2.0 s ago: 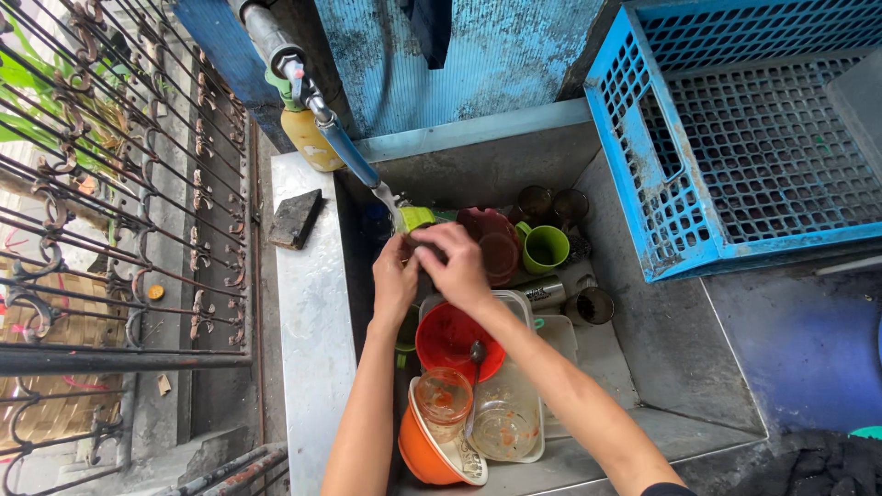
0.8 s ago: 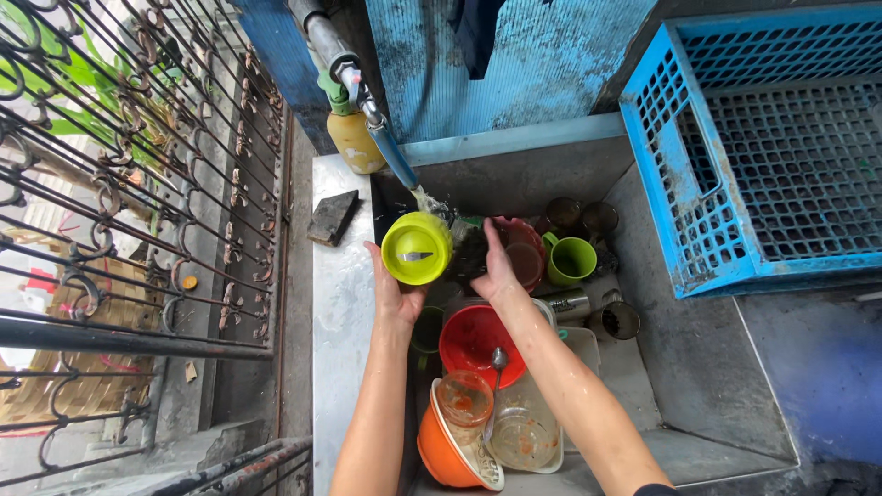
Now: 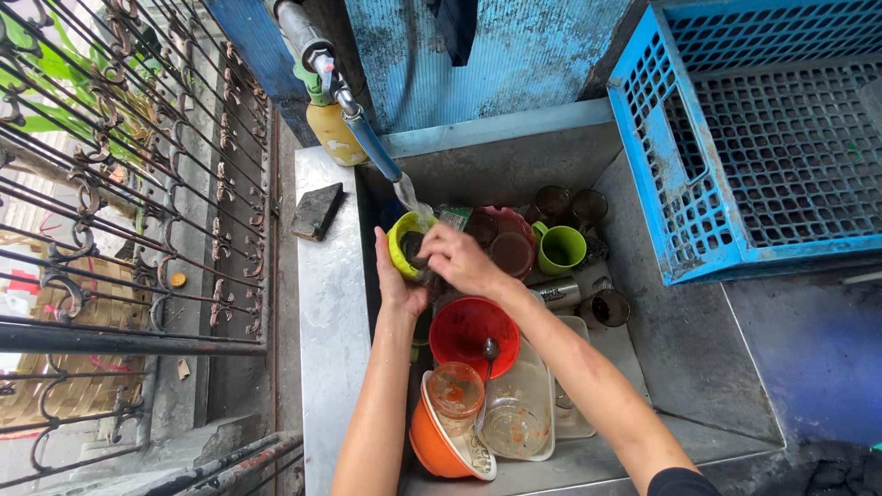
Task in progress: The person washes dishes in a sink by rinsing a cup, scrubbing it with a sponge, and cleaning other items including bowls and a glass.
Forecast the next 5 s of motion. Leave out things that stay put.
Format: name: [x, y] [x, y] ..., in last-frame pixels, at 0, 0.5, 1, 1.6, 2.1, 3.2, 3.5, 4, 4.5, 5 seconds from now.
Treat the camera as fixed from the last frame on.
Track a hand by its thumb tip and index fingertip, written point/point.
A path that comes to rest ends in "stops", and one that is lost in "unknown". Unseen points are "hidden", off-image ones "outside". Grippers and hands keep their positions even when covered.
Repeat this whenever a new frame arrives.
small yellow-green plastic bowl: [411, 245] [421, 248] [408, 248] [417, 248] [418, 213] [429, 297] [465, 307] [539, 409] outside outside
dark scrubbing pad: [416, 249] [419, 250] [408, 251] [417, 247] [516, 243] [487, 299] [535, 372] outside [626, 493] [599, 440]
left hand: [376, 228]/[418, 226] [393, 228]/[434, 236] [390, 223]/[429, 228] [385, 227]/[430, 233] [381, 193]/[421, 197] [418, 265]/[418, 266] [490, 331]/[466, 269] [554, 453]/[550, 364] outside outside
right hand: [429, 258]/[420, 258] [423, 239]/[419, 236] [406, 251]/[402, 250] [427, 239]/[418, 248] [527, 199]/[515, 206] [469, 265]/[478, 271] [490, 295]/[486, 290] [622, 467]/[633, 453] [635, 481]/[621, 480] outside/[578, 463]

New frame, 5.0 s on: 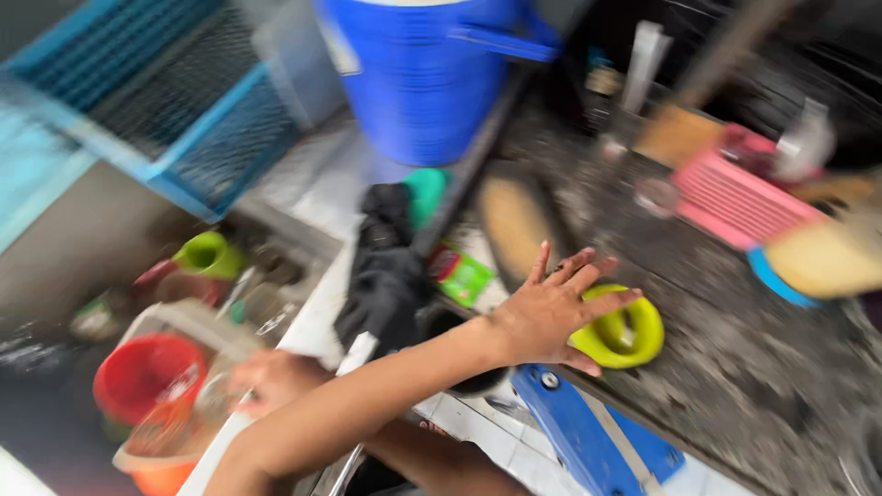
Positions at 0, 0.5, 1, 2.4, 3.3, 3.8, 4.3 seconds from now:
dark scrubbing pad: [187, 364] [128, 353] [49, 360] [54, 392] [67, 398] [59, 398] [53, 399]
white plastic cup with green label: [99, 317] [99, 317] [93, 330] [56, 342] [56, 358] [46, 360] [40, 360]
left hand: [590, 373]/[629, 292] [24, 350]/[80, 333] outside/[32, 353] outside/[41, 389] [17, 412]/[75, 395] [9, 412]/[65, 395] [1, 410]/[62, 396]
right hand: [272, 404]/[257, 385] [79, 363]/[68, 348] [55, 334]/[52, 329] [29, 354]/outside [30, 339]/[50, 341] stops

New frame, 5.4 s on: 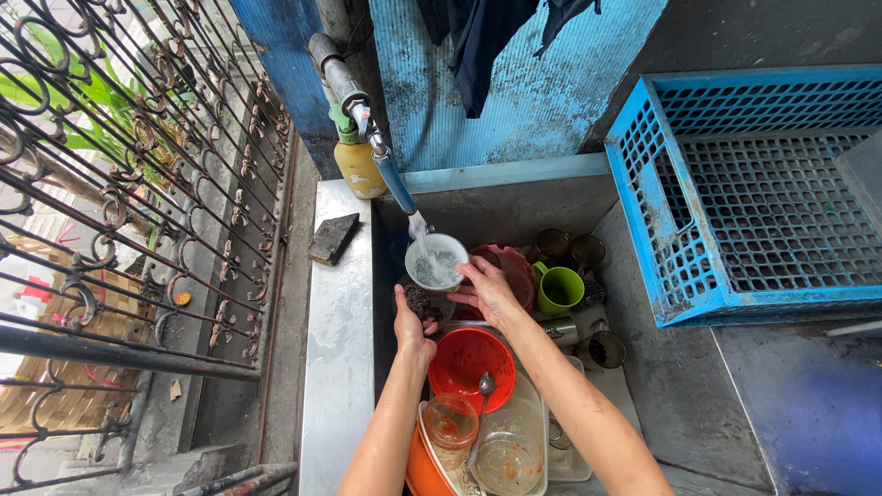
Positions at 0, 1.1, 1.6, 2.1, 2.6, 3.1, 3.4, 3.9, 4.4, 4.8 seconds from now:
dark scrubbing pad: [422, 303] [436, 305] [441, 275] [485, 279] [505, 286] hidden hidden hidden hidden hidden
white plastic cup with green label: [437, 262] [423, 178] [427, 174] [427, 174] [427, 174] [427, 174] [427, 174] [420, 171] [433, 180] [439, 163]
clear bottle of green dish soap: hidden hidden hidden hidden [399, 246] [455, 251] [504, 261] [527, 254] stops
blue bottle cap: hidden hidden hidden hidden hidden [453, 245] [512, 229] [538, 218] stops
left hand: [399, 283]/[422, 301] [417, 278]/[439, 297] [413, 270]/[424, 251] [443, 283]/[442, 273] [426, 252]/[392, 231] [461, 256]/[457, 233] [533, 244]/[520, 209] [431, 189]/[413, 199] [441, 204]/[407, 195] [440, 174]/[424, 196]
right hand: [456, 265]/[456, 256] [439, 171]/[453, 178] [423, 258]/[427, 266] [480, 239]/[473, 258] [482, 258]/[487, 270] [468, 293]/[475, 251] [479, 299]/[506, 262] [500, 285]/[528, 262] [498, 286]/[524, 266] [497, 287]/[521, 267]

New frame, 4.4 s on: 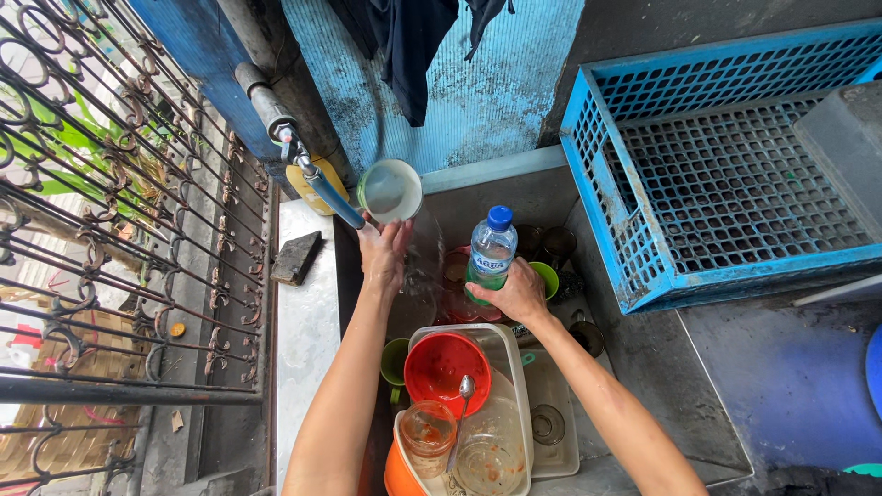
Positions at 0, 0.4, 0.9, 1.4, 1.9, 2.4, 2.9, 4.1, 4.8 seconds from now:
white plastic cup with green label: [390, 192] [396, 173] stops
clear bottle of green dish soap: [491, 255] [488, 255] [474, 260] [461, 255] [464, 188] [462, 181] [459, 181] [451, 269] [492, 362]
blue bottle cap: [499, 216] [494, 215] [450, 222] [410, 235] [430, 283] [420, 288] [420, 287] [410, 243] [471, 290]
left hand: [400, 214]/[369, 208] [397, 185]/[389, 207] [459, 226]/[465, 199] [433, 214]/[406, 244] [426, 253]/[438, 275] [415, 258]/[430, 288] [416, 259]/[430, 287] [425, 239]/[408, 222] [469, 317]/[481, 263]
right hand: [465, 289]/[492, 266] [464, 291]/[489, 268] [475, 301]/[491, 261] [479, 288]/[492, 241] [493, 222]/[501, 182] [505, 198]/[504, 175] [509, 194]/[506, 174] [464, 309]/[480, 270] [508, 418]/[471, 372]

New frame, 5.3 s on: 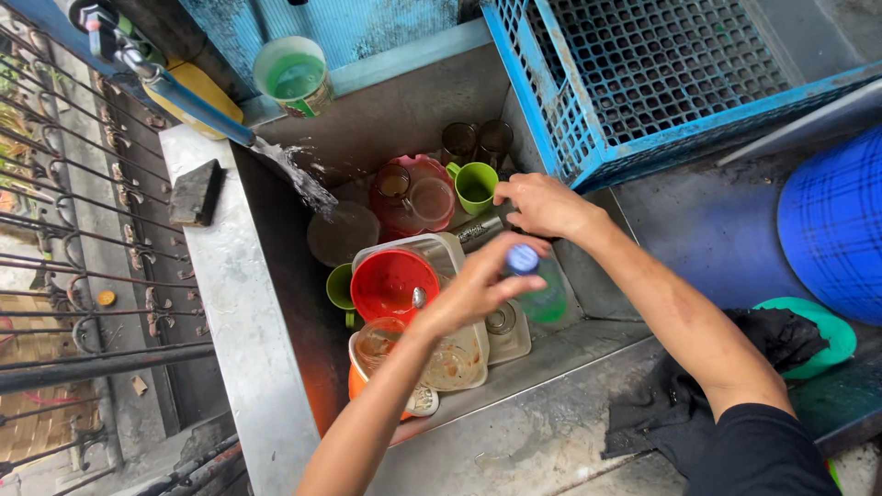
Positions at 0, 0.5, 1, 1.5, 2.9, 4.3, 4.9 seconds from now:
dark scrubbing pad: [507, 211] [411, 164] [298, 70] [303, 58] [449, 221] hidden hidden
clear bottle of green dish soap: [537, 287] [544, 314] [536, 302] stops
blue bottle cap: [522, 258] [560, 303] hidden hidden [560, 295] stops
green plastic mug: [342, 288] [342, 288] [342, 288] [342, 288] [339, 231] [369, 249] [357, 242]
tap handle: [99, 28] [99, 28] [109, 47] [96, 50] [111, 21] stops
clear rectangular plastic tub: [430, 314] [430, 314] [430, 314] [430, 314] [454, 297] [437, 312] [437, 312]
left hand: [545, 288]/[544, 252] [563, 326]/[568, 290] [133, 48]/[87, 21] [75, 49]/[55, 35] [359, 257]/[321, 205] [332, 205]/[332, 206] [318, 202]/[321, 193]
right hand: [513, 220]/[501, 208] [375, 127]/[390, 139] [300, 88]/[294, 69] [266, 19]/[293, 37] [447, 247]/[433, 208] [375, 299]/[368, 274] [349, 274]/[350, 242]

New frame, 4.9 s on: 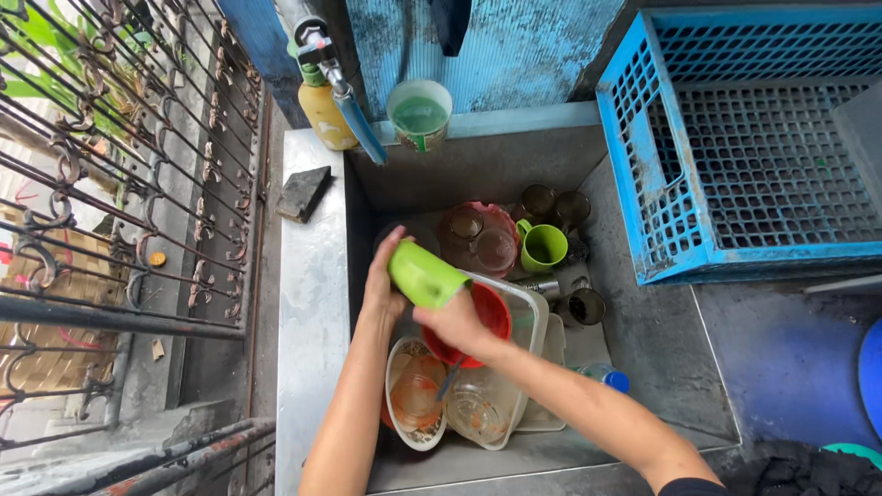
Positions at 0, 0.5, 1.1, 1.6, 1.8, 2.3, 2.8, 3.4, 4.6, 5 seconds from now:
dark scrubbing pad: hidden hidden hidden [435, 267] [435, 259] [429, 245] [468, 226] [442, 227] [471, 228] [488, 221]
green plastic mug: [426, 276] [438, 273] [427, 254] [426, 252] [414, 269] [403, 261] [402, 261] [416, 265] [399, 288] [407, 299]
left hand: [402, 230]/[403, 221] [411, 238]/[414, 234] [399, 238]/[410, 227] [393, 246]/[433, 265] [402, 230]/[435, 255] [366, 221]/[412, 236] [348, 242]/[414, 231] [391, 235]/[418, 234] [392, 310]/[383, 300] [404, 291]/[400, 284]
right hand: [412, 304]/[421, 274] [420, 312]/[430, 303] [413, 292]/[420, 264] [388, 290]/[383, 267] [406, 277]/[402, 249] [412, 255]/[417, 226] [433, 223]/[447, 218] [434, 222]/[443, 195] [467, 230]/[463, 227] [477, 209]/[481, 207]

